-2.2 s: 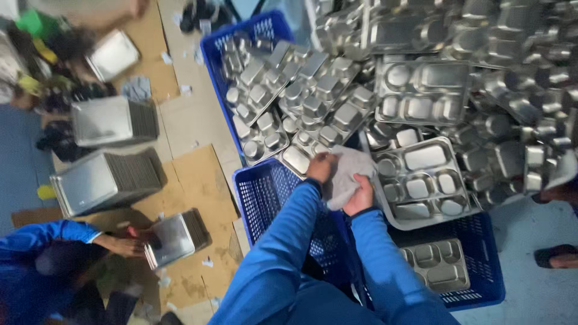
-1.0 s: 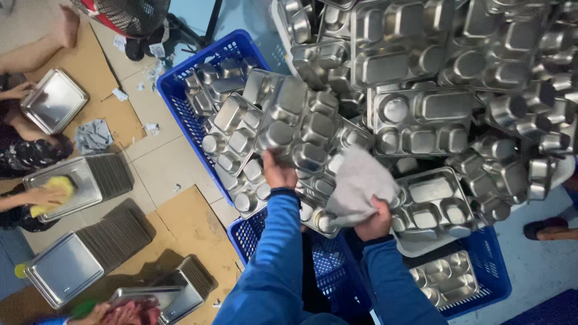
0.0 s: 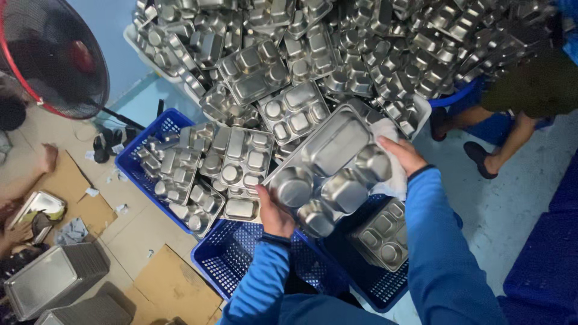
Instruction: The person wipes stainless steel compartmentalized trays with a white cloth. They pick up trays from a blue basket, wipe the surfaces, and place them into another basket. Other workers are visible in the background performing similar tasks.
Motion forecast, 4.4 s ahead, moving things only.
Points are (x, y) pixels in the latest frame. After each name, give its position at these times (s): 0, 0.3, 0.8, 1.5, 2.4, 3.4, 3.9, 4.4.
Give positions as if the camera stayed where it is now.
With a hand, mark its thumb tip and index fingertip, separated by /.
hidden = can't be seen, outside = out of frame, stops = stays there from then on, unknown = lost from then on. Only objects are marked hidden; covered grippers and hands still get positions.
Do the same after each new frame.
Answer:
white cloth: (390, 158) (350, 197) (375, 182) (377, 199) (441, 182) (360, 213) (380, 226) (421, 197)
steel compartment tray: (330, 170) (346, 128) (374, 157) (359, 167) (368, 167) (382, 195) (392, 191) (390, 209)
left hand: (255, 185)/(275, 172) (272, 160)/(294, 146) (351, 193)/(340, 204) (363, 232)/(342, 220) (311, 184)/(322, 174) (334, 185)/(341, 169) (338, 200)/(347, 173) (323, 201)/(340, 193)
right hand: (387, 135)/(378, 138) (372, 172)/(360, 168) (367, 188)/(375, 170) (372, 204)/(359, 189) (398, 190)/(409, 175) (356, 211)/(362, 200) (352, 235)/(352, 225) (412, 192)/(440, 173)

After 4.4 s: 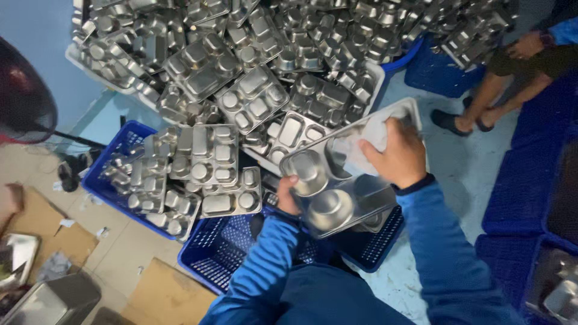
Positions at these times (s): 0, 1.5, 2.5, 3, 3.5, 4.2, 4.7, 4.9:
white cloth: (368, 146) (341, 227) (257, 198) (255, 194) (227, 170) (291, 178) (282, 161) (245, 173)
steel compartment tray: (350, 168) (360, 204) stops
steel compartment tray: (213, 155) (213, 155) (213, 162) (204, 161) (194, 140) (202, 156) (236, 157) (220, 145)
left hand: (289, 176)/(304, 166) (329, 214)/(325, 195) (198, 191)/(194, 194) (178, 192)/(191, 187) (157, 169)/(172, 164) (148, 178)/(164, 172) (191, 168)/(203, 173) (203, 162)/(212, 171)
right hand: (360, 144)/(379, 120) (355, 216)/(344, 211) (261, 206)/(264, 199) (260, 206)/(261, 198) (237, 186)/(236, 166) (308, 167)/(302, 165) (280, 150)/(283, 151) (252, 168)/(252, 160)

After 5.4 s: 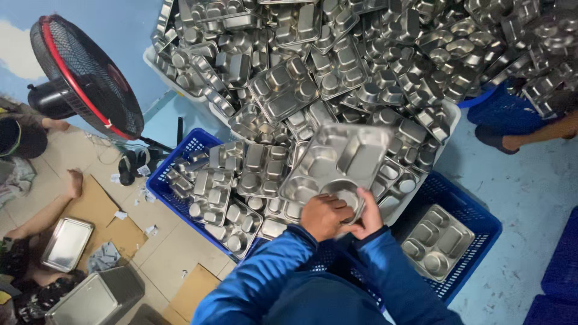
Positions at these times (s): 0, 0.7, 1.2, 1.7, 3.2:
white cloth: (348, 201) (374, 215) (344, 194) (358, 196) (354, 217)
steel compartment tray: (336, 172) (320, 162) (331, 172) (340, 195) (323, 144)
left hand: (361, 235)/(345, 219) (292, 187)/(304, 179) (292, 194)/(299, 180) (299, 202)/(309, 187) (271, 175)/(277, 167)
right hand: (362, 184)/(342, 186) (364, 189)/(373, 178) (342, 185)/(344, 180) (336, 208)/(331, 203) (342, 192)/(349, 175)

